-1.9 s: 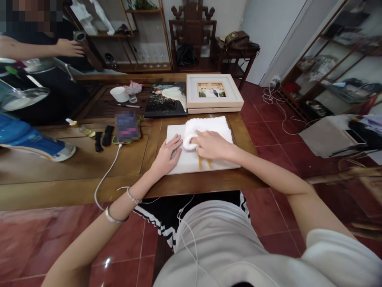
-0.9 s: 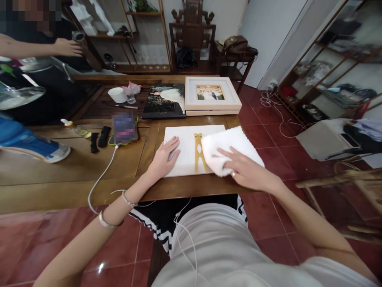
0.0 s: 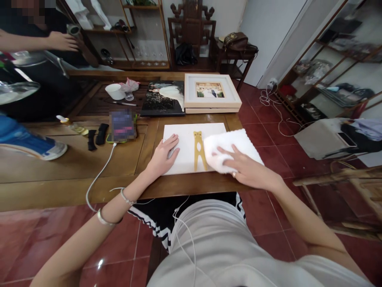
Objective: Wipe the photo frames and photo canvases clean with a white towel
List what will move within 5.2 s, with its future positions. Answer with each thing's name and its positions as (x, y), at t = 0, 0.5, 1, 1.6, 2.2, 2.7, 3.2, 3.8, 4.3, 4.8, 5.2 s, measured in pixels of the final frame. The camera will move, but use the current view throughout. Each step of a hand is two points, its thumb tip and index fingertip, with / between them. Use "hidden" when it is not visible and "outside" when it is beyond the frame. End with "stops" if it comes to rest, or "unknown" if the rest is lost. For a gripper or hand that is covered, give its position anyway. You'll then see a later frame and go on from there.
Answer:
white towel: (230, 150) (224, 128) (237, 164) (210, 127) (208, 131) (198, 122) (209, 127) (206, 124) (193, 141) (205, 135) (207, 149)
right hand: (237, 171)/(223, 173) (223, 140)/(215, 143) (245, 186)/(230, 189) (202, 139)/(194, 139) (204, 145)/(194, 144) (190, 133)/(184, 133) (196, 129)/(193, 131) (196, 131)/(191, 130) (186, 161)/(177, 159) (198, 149)/(189, 146) (198, 171)/(188, 169)

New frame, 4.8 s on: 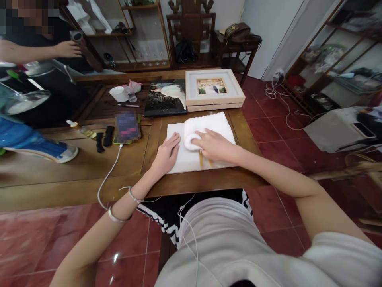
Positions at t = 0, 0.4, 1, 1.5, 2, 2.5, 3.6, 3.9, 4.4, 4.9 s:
white towel: (208, 132) (211, 147) (201, 126) (211, 144) (213, 143) (227, 120) (226, 118) (237, 145) (229, 127) (218, 121)
left hand: (180, 146)/(185, 138) (180, 146)/(185, 139) (177, 143)/(179, 131) (181, 144)/(183, 136) stops
right hand: (202, 147)/(193, 145) (202, 169)/(192, 167) (190, 141)/(183, 139) (208, 161)/(198, 160) (212, 165)/(201, 164) (224, 135)/(218, 134) (220, 126)/(221, 128) (243, 163)/(235, 166) (219, 131)/(216, 133) (205, 123)/(204, 125)

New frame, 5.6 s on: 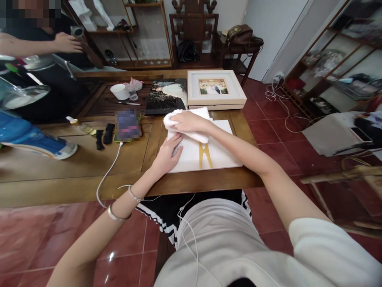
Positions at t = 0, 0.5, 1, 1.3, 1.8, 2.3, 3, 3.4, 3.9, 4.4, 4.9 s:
white towel: (187, 122) (206, 121) (212, 150) (207, 128) (212, 158) (199, 133) (211, 129) (216, 157) (233, 125) (238, 151) (234, 134)
left hand: (182, 147)/(186, 138) (182, 145)/(185, 137) (180, 145)/(185, 138) (181, 145)/(186, 138) (180, 146)/(186, 138) (176, 141)/(178, 128) (182, 147)/(186, 139) stops
right hand: (174, 126)/(175, 128) (198, 131)/(192, 128) (210, 173)/(200, 172) (204, 145)/(194, 142) (207, 180)/(198, 178) (189, 151)/(182, 147) (206, 144)/(197, 142) (218, 177)/(208, 179) (227, 138)/(226, 141) (246, 170)/(239, 174) (236, 153)/(226, 152)

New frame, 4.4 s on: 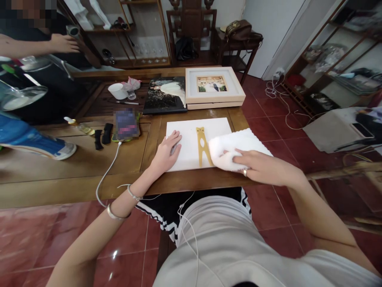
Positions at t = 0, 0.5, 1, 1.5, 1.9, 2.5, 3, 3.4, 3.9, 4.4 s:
white towel: (238, 149) (233, 131) (232, 135) (234, 139) (233, 136) (202, 122) (225, 125) (183, 122) (195, 130) (235, 135)
left hand: (180, 145)/(184, 138) (181, 145)/(184, 138) (181, 145)/(185, 138) (181, 145)/(184, 137) (181, 145)/(185, 138) (181, 145)/(185, 137) (181, 145)/(185, 138) (181, 145)/(185, 137) (174, 139)/(172, 125) (177, 143)/(174, 132)
right hand: (245, 168)/(238, 172) (235, 150)/(225, 150) (234, 151)/(231, 153) (237, 158)/(229, 160) (230, 145)/(230, 149) (188, 125)/(189, 127) (209, 122)/(214, 127) (170, 126)/(170, 127) (189, 150)/(182, 147) (232, 152)/(225, 154)

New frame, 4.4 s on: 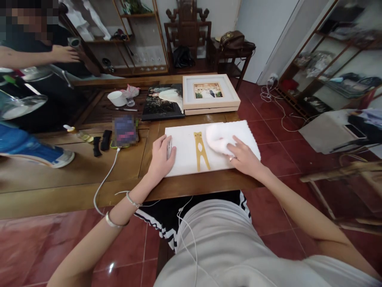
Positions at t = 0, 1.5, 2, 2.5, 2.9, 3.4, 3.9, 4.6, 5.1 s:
white towel: (232, 140) (242, 144) (265, 158) (251, 123) (224, 146) stops
white photo canvas with couple portrait: (200, 148) (208, 131) (218, 151) (190, 124) (165, 101) (137, 83) (148, 88) (140, 74) (150, 91)
black photo canvas with bride in white gown: (164, 101) (164, 101) (164, 101) (164, 101) (164, 101) (164, 101) (161, 107) (146, 105) (149, 151)
left hand: (175, 148)/(172, 138) (175, 165)/(163, 134) (188, 173)/(186, 156) (160, 152)/(161, 140) (137, 116)/(142, 109) (141, 104)/(156, 104) (159, 109)/(158, 108) (142, 116)/(138, 110) (148, 182)/(137, 181)
right hand: (229, 156)/(223, 158) (226, 162)/(231, 160) (249, 131)/(236, 138) (237, 148)/(234, 152) (194, 135)/(185, 116) (158, 100)/(141, 93) (160, 97)/(146, 91) (156, 78)/(145, 71) unknown

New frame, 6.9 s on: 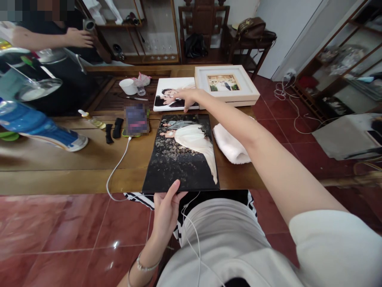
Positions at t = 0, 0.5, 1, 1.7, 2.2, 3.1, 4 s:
white towel: (236, 143) (236, 143) (236, 143) (246, 137) (292, 127) (261, 130) (253, 133)
black photo canvas with bride in white gown: (183, 150) (183, 150) (183, 150) (180, 149) (186, 154) hidden (198, 126)
left hand: (181, 181)/(172, 178) (180, 180)/(173, 176) (180, 179)/(173, 175) (170, 177)/(164, 170) (159, 168)/(156, 160) unknown
right hand: (181, 114)/(171, 102) (184, 112)/(173, 100) (180, 111)/(170, 99) (250, 155)/(237, 141) (304, 122)/(326, 118) (270, 129)/(265, 124) (265, 133)/(262, 117)

